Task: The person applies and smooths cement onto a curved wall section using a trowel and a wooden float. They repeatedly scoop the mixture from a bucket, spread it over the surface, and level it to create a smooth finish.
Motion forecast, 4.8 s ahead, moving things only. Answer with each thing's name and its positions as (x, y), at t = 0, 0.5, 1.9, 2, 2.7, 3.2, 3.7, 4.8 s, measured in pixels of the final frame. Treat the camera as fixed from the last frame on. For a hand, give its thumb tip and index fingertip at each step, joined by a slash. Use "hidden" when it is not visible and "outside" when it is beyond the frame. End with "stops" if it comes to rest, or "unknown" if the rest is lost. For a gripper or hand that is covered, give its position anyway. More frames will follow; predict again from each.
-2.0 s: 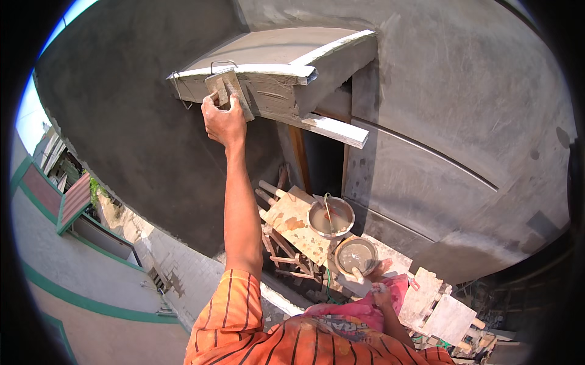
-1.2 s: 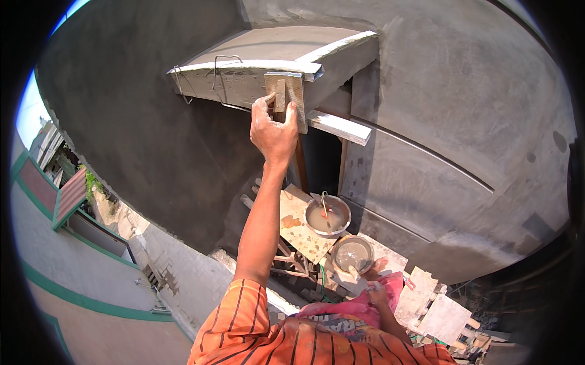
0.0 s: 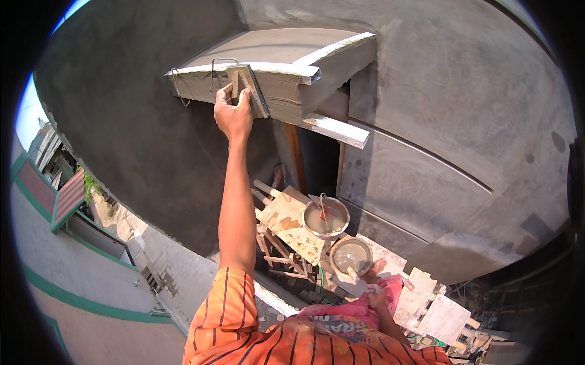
wooden plastering float: (248, 89) (302, 93) (254, 88) (226, 90) (224, 92) (214, 93) (281, 198) (368, 104)
left hand: (247, 89)/(234, 86) (301, 100)/(285, 89) (260, 93)/(242, 91) (233, 91)/(217, 93) (226, 94)/(212, 95) (219, 92)/(204, 93) (264, 202)/(272, 182) (294, 291)/(293, 286)
right hand: (368, 291)/(368, 288) (366, 289)/(366, 285) (366, 292)/(366, 289) (365, 293)/(365, 290) (365, 291)/(366, 287) (365, 290)/(365, 287) (342, 265)/(333, 264) (376, 114)/(365, 111)

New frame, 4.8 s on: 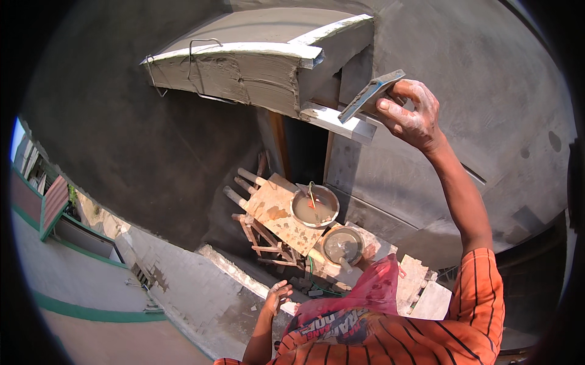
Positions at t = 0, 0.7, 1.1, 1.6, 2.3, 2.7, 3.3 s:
wooden plastering float: (373, 96) (329, 77) (331, 84) (346, 70) (333, 73) (376, 57) outside
left hand: (287, 288)/(285, 283) (285, 294)/(282, 290) (286, 295)/(283, 289) (286, 296)/(283, 292) (285, 297)/(283, 291) (286, 294)/(282, 288) (274, 297)/(270, 292)
right hand: (379, 106)/(372, 105) (343, 84)/(322, 90) (347, 92)/(325, 101) (359, 76)/(338, 78) (347, 80)/(326, 84) (391, 72)/(379, 54) outside

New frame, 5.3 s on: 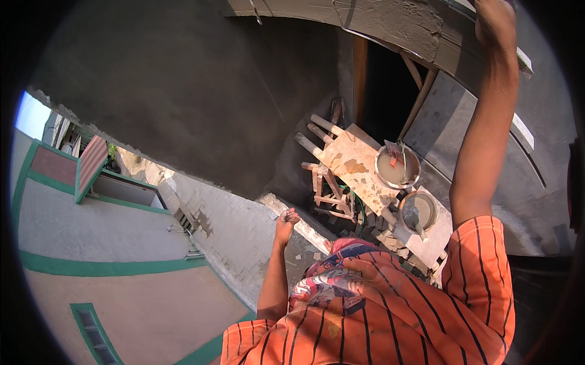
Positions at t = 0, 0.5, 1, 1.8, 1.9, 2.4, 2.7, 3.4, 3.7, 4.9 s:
wooden plastering float: hidden outside hidden (535, 81) (501, 133) (467, 145) (500, 109) (446, 53) (423, 31) (415, 16)
left hand: (297, 218)/(293, 209) (282, 124)/(282, 113) outside outside outside outside outside outside stops

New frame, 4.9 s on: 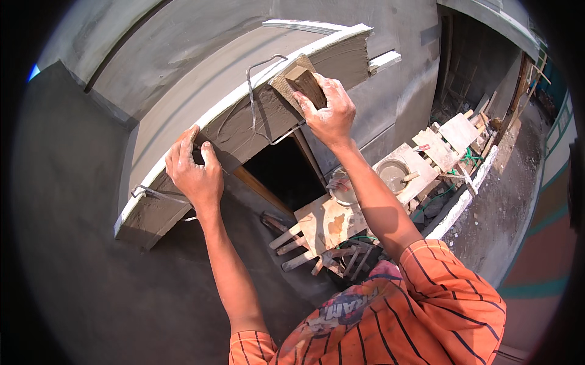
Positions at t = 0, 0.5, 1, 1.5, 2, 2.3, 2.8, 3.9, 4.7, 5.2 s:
wooden plastering float: (301, 85) (280, 24) (354, 68) (347, 74) (299, 100) (325, 75) (345, 148) (343, 125) (308, 91) (299, 90)
bent metal rod clamp: (252, 102) (252, 102) (252, 102) (252, 102) (252, 102) (252, 102) (255, 103) (346, 57) stops
bent metal rod clamp: (163, 196) (163, 196) (163, 196) (163, 196) (163, 196) (163, 196) (163, 196) (163, 196) (153, 230) (129, 238)
left hand: (204, 147)/(197, 129) (202, 147)/(194, 131) (204, 146)/(197, 128) (199, 152)/(193, 127) (198, 153)/(193, 130) (198, 151)/(193, 127) (248, 92)/(247, 74) (221, 63)/(211, 47) (135, 212)/(124, 196) (124, 246)/(114, 236)
right hand: (299, 95)/(313, 76) outside (347, 67)/(361, 60) (346, 73)/(357, 61) (307, 106)/(321, 82) (324, 80)/(337, 64) (348, 154)/(352, 131) (346, 131)/(348, 109) (303, 96)/(318, 81) (295, 94)/(310, 76)

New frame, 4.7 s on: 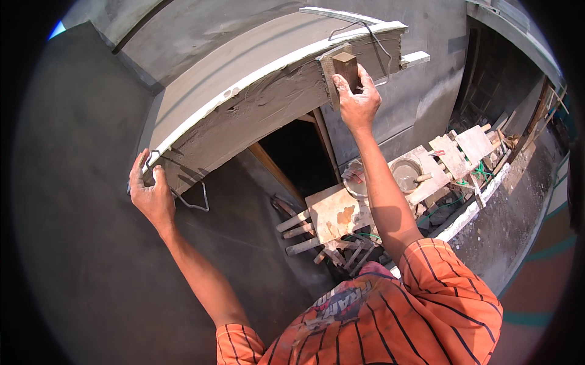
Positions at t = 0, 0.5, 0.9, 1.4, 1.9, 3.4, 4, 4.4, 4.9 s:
wooden plastering float: (341, 73) (333, 71) (324, 88) (248, 184) (383, 201) (312, 212) (329, 215) (317, 232) (310, 253)
steel trowel with wooden handle: (416, 179) (416, 179) (416, 179) (416, 179) (416, 179) (416, 179) (410, 193) (405, 204) (365, 213)
small bucket of cement mortar: (405, 176) (405, 176) (405, 176) (405, 176) (405, 176) (405, 176) (403, 171) (396, 198) (357, 214)
bent metal rod clamp: (170, 187) (143, 195) stops
left hand: (154, 168)/(145, 151) (136, 202)/(126, 191) (170, 126)/(171, 123) (171, 126)/(175, 125) (170, 128)/(169, 122) (309, 213)/(309, 211) (330, 215)/(327, 214) (318, 233)/(314, 230) (312, 253)/(307, 253)
right hand: (336, 77)/(351, 65) (329, 74)/(344, 60) (322, 92)/(335, 77) (255, 191)/(252, 173) (393, 202)/(391, 199) (387, 193)/(389, 191) (413, 168)/(410, 168) (395, 178)/(392, 181) (345, 203)/(344, 205)

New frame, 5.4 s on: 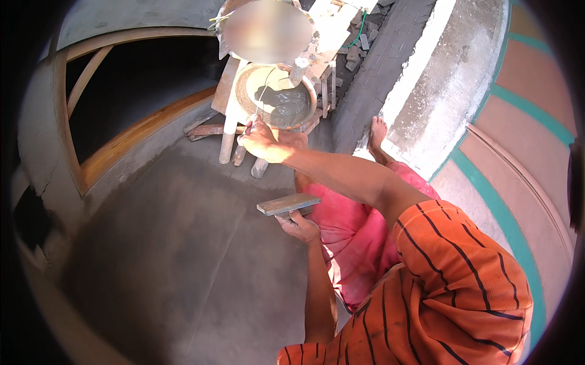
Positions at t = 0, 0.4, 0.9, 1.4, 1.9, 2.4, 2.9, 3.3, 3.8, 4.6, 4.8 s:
wooden plastering float: (288, 204) (286, 199) (288, 201) (287, 199) (277, 189) (259, 309) outside outside outside outside outside
steel trowel with wooden handle: (292, 85) (269, 75) (266, 75) (280, 97) (309, 105) (250, 265) (372, 302) (523, 205) outside (377, 275) (363, 272)
small bucket of cement mortar: (275, 96) (267, 91) stops
left hand: (292, 208)/(279, 201) (291, 203)/(274, 196) (292, 204)/(279, 198) (291, 202)/(276, 198) (274, 197)/(270, 189) (266, 317)/(245, 289) outside outside outside outside outside
right hand: (240, 139)/(246, 127) (227, 131)/(231, 118) (273, 71)/(265, 60) (293, 95)/(287, 88) (348, 126)/(338, 110) (386, 303)/(382, 330) (469, 311)/(477, 363) unknown

